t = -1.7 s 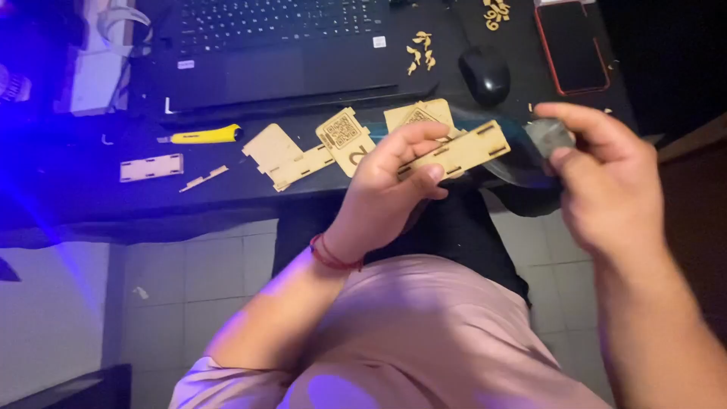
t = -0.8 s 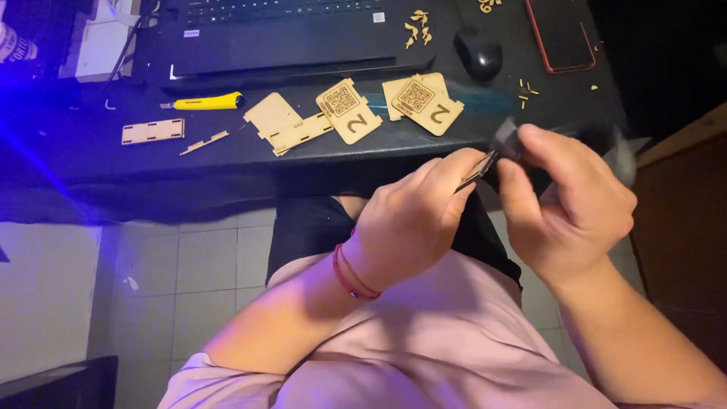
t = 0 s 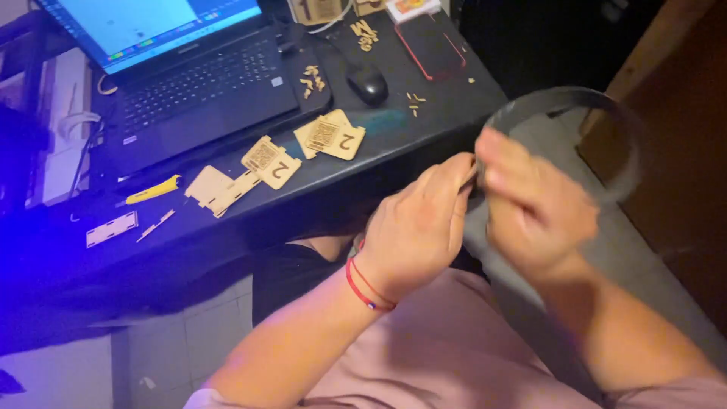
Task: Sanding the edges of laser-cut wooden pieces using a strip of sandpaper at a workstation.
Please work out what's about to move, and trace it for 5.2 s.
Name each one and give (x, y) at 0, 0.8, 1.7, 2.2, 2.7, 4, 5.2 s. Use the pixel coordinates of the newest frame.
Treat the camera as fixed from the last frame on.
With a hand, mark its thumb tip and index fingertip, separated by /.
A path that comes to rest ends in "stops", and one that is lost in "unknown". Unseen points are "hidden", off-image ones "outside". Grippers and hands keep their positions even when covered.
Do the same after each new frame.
slotted wooden strip: (468, 180) (505, 183) (469, 211) (452, 223) (454, 220) (434, 219) (429, 195)
gray sandpaper strip: (568, 99) (599, 85) (570, 206) (536, 193) (528, 171) (515, 196) (492, 170)
left hand: (463, 193)/(470, 169) (496, 194)/(508, 169) (473, 177)/(475, 197) (459, 178)/(466, 197) (457, 176)/(461, 198) (437, 172)/(450, 191) (429, 170)/(446, 178)
right hand: (499, 171)/(485, 176) (543, 172)/(530, 179) (496, 216)/(497, 213) (478, 204)/(471, 197) (474, 201)/(467, 194) (481, 237)/(450, 224) (503, 228)/(503, 219)

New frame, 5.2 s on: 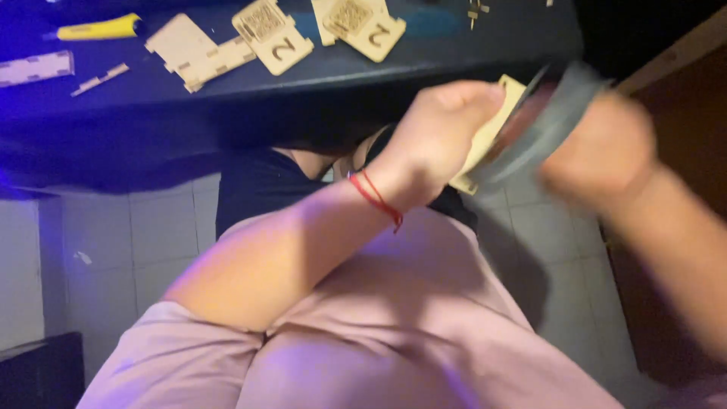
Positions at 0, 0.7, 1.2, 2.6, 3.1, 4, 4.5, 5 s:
slotted wooden strip: (486, 134) (510, 100) (522, 157) (399, 149) (290, 127) (311, 133) (365, 181) (367, 181)
gray sandpaper strip: (548, 125) (599, 121) (624, 44) (480, 115) (353, 144) (369, 160) (448, 112) (435, 175)
left hand: (500, 102)/(514, 118) (483, 93)/(467, 85) (516, 173)/(511, 157) (440, 155)/(421, 135) (333, 131)/(329, 158) (354, 148)/(340, 162) (368, 189)/(377, 171) (377, 187)/(377, 176)
right hand: (534, 193)/(537, 183) (636, 111)/(634, 96) (603, 110)/(601, 104) (520, 79)/(523, 61) (376, 210)/(415, 108) (405, 192)/(379, 164) (420, 147)/(393, 126) (396, 164)/(377, 150)

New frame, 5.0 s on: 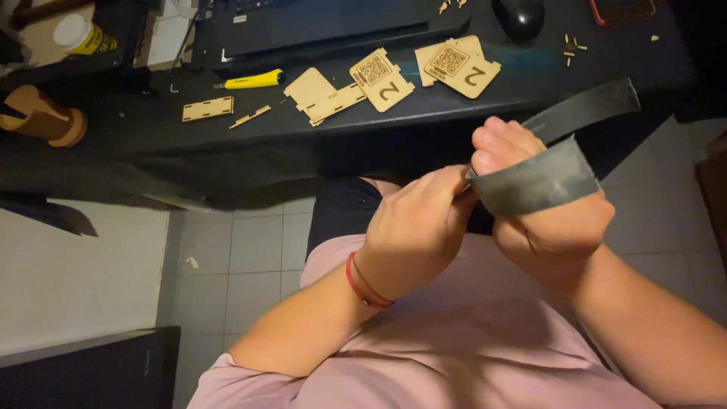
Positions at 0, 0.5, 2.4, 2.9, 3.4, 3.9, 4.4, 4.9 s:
slotted wooden strip: (465, 189) hidden (445, 214) (452, 171) (467, 199) (475, 212) (468, 206) (445, 217)
gray sandpaper strip: (534, 180) (540, 200) (494, 99) (475, 157) (606, 79) (605, 169) (548, 168) (527, 93)
left hand: (475, 193)/(472, 186) (492, 181)/(497, 173) (459, 143)/(466, 165) (457, 136)/(459, 164) (459, 149)/(467, 170) (469, 171)/(476, 199) (483, 154)/(484, 198) (466, 139)/(475, 175)
right hand: (496, 170)/(481, 158) (538, 171)/(520, 142) (478, 221)/(453, 203) (469, 214)/(451, 193) (564, 90)/(553, 78) (526, 182)/(526, 162) (534, 222)/(481, 209) (491, 199)/(474, 179)

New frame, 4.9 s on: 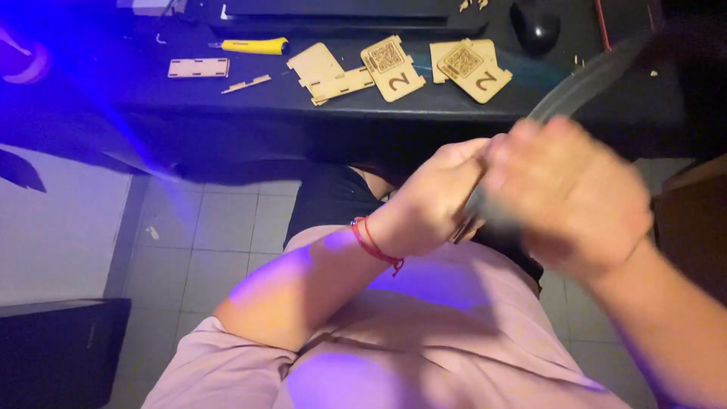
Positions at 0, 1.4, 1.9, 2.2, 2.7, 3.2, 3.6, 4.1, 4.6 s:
slotted wooden strip: (468, 214) (493, 186) (513, 160) (517, 139) (466, 120) (490, 112) (513, 109) (508, 73) outside
gray sandpaper strip: (562, 100) (628, 117) (586, 164) (567, 142) (501, 116) (557, 46) (539, 39) outside outside
left hand: (504, 136)/(505, 175) (493, 142)/(465, 181) (505, 170)/(499, 160) (505, 164)/(532, 110) (427, 154)/(471, 65) (491, 217)/(483, 72) (496, 219)/(502, 79) (493, 184)/(501, 53) (459, 50)/outside
right hand: (508, 201)/(491, 180) (615, 210)/(632, 198) (526, 185)/(535, 186) (521, 164)/(522, 178) (476, 163)/(466, 163) (491, 103)/(492, 119) (519, 162)/(461, 112) (579, 90)/(465, 55) (473, 49)/(453, 17)

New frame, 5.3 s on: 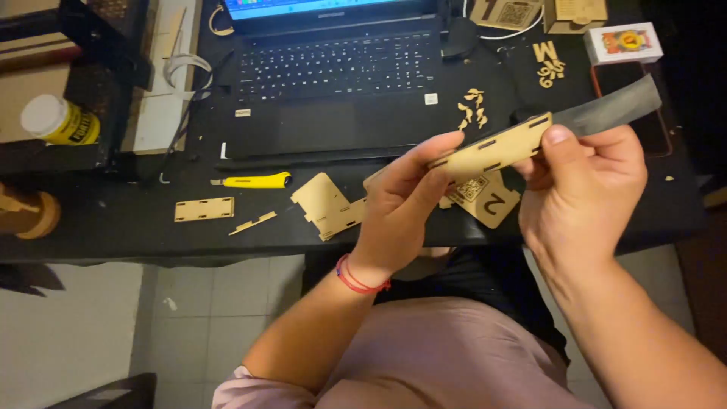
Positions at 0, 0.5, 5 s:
slotted wooden strip: (492, 151) (503, 162) (209, 194)
gray sandpaper strip: (602, 111) (584, 124) hidden
left hand: (443, 171)/(457, 144) (478, 178)/(500, 153) (204, 211)/(213, 177)
right hand: (552, 126)/(568, 136) (522, 202)/(509, 174) unknown

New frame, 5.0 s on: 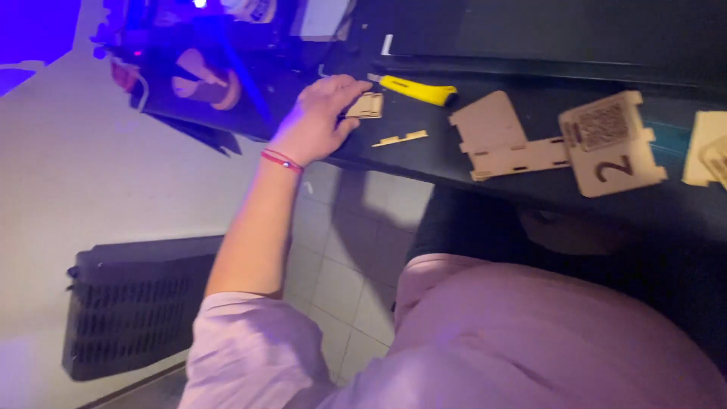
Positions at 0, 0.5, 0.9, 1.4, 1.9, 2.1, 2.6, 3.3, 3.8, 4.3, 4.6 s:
slotted wooden strip: (361, 105) (353, 112) (347, 118) stops
slotted wooden strip: (519, 158) (519, 158) (520, 173) (515, 150) outside outside hidden outside hidden outside outside
left hand: (354, 124)/(370, 86) (384, 137)/(402, 118) (493, 197)/(503, 163) (502, 164)/(512, 150) outside outside unknown

